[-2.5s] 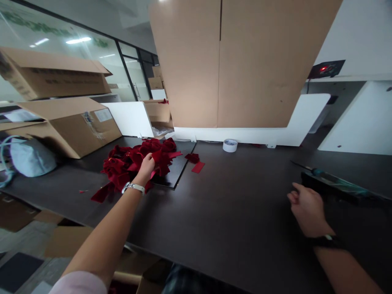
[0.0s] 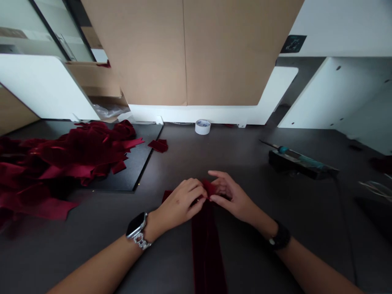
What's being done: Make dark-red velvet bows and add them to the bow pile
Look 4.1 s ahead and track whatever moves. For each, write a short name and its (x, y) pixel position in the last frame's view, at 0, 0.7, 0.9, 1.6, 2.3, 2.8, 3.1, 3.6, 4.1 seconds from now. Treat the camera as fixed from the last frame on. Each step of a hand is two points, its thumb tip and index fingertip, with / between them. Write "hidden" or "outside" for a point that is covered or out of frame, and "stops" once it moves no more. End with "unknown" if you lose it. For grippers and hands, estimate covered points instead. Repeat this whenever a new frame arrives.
small red velvet strip: (209, 189) (207, 198) (209, 198) (206, 190) (203, 189) (205, 189) stops
left hand: (204, 200)/(206, 201) (206, 205)/(205, 202) (207, 202)/(204, 201) (204, 195)/(197, 194) (203, 191)/(197, 188) (203, 191)/(205, 190) (206, 194)/(209, 189) (206, 194)/(208, 191) (204, 189)/(205, 189)
right hand: (212, 198)/(207, 178) (209, 201)/(210, 200) (211, 200)/(215, 201) (210, 196)/(216, 199) (211, 192)/(206, 190) (211, 193)/(207, 190) (211, 193)/(208, 191) (211, 192)/(209, 192) (210, 195)/(205, 189)

